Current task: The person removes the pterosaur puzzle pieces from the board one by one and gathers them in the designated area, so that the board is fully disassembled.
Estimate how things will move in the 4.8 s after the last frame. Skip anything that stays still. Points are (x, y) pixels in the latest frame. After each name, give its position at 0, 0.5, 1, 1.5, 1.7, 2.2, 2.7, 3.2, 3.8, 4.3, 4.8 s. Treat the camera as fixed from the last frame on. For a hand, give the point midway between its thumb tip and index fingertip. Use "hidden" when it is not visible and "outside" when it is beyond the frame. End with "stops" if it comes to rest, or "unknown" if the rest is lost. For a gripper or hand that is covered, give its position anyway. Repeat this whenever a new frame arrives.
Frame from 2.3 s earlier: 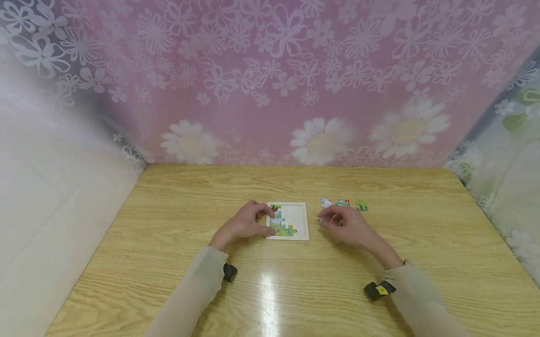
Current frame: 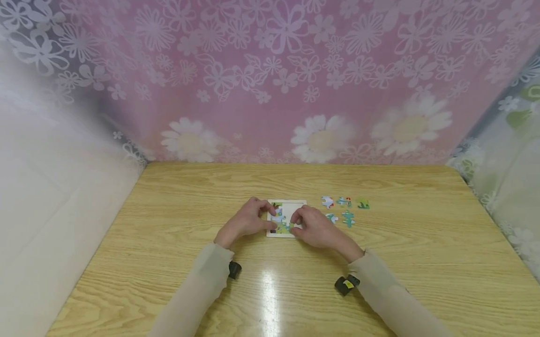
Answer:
green and teal edge puzzle piece: (286, 227) (285, 227) (286, 227) (285, 227) (285, 227) (286, 227) (289, 225) (312, 221) (334, 224) (351, 223) (365, 221)
right hand: (298, 227) (297, 227) (295, 228) (296, 227) (296, 227) (296, 227) (300, 222) (322, 218) (343, 220) (359, 218) (373, 215)

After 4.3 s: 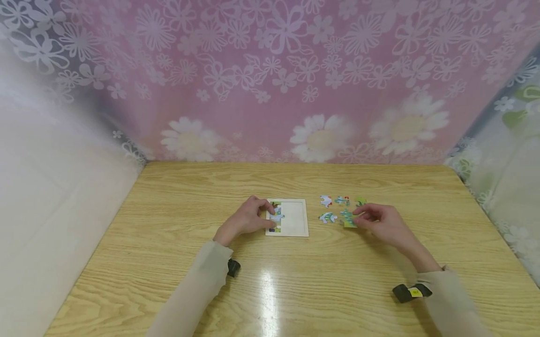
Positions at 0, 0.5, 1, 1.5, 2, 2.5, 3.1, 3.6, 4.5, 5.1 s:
green and teal edge puzzle piece: (349, 222) (363, 220) stops
left hand: (281, 220) (280, 220) (280, 220) (280, 220) (278, 210) stops
right hand: (358, 217) (372, 214) (373, 214) (372, 212) (361, 206) (328, 201) (298, 204) (289, 208) (286, 209) (284, 204)

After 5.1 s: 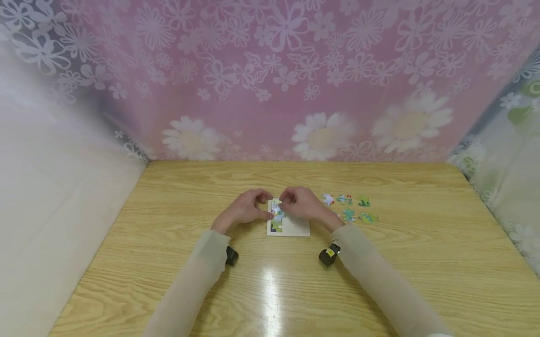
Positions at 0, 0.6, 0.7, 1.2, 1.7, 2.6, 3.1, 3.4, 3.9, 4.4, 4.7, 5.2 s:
brown, green and pale blue corner puzzle piece: (276, 205) (276, 206) (277, 206) (277, 205) (278, 204) (313, 205) (325, 221) (330, 228) stops
right hand: (286, 203) (285, 202) (285, 202) (285, 201) (286, 199) (322, 200) (335, 215) (338, 222) (340, 226) (338, 224) (328, 217) (304, 212)

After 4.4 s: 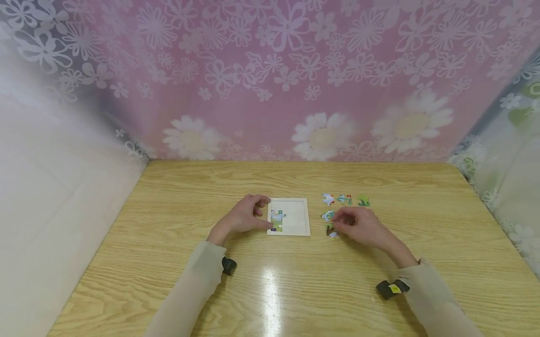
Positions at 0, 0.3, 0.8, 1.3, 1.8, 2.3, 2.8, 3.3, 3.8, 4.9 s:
pale blue edge puzzle piece: (278, 216) (278, 216) (278, 216) (278, 216) (277, 215) (277, 214) (276, 215) (282, 213) (302, 215) (347, 232)
right hand: (338, 223) (328, 217) (305, 212) (291, 210) (287, 214) (287, 211) (286, 211) (291, 208) (312, 209) (358, 228)

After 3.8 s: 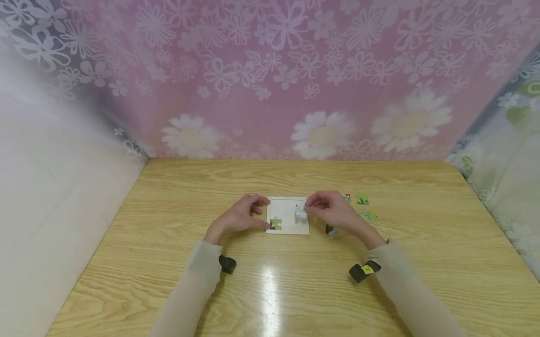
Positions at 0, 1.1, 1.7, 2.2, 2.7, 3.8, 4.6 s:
pale blue edge puzzle piece: (301, 213) (346, 231) (353, 231) stops
right hand: (311, 208) (356, 226) (361, 227) (360, 223) (341, 218) (294, 219) (288, 221)

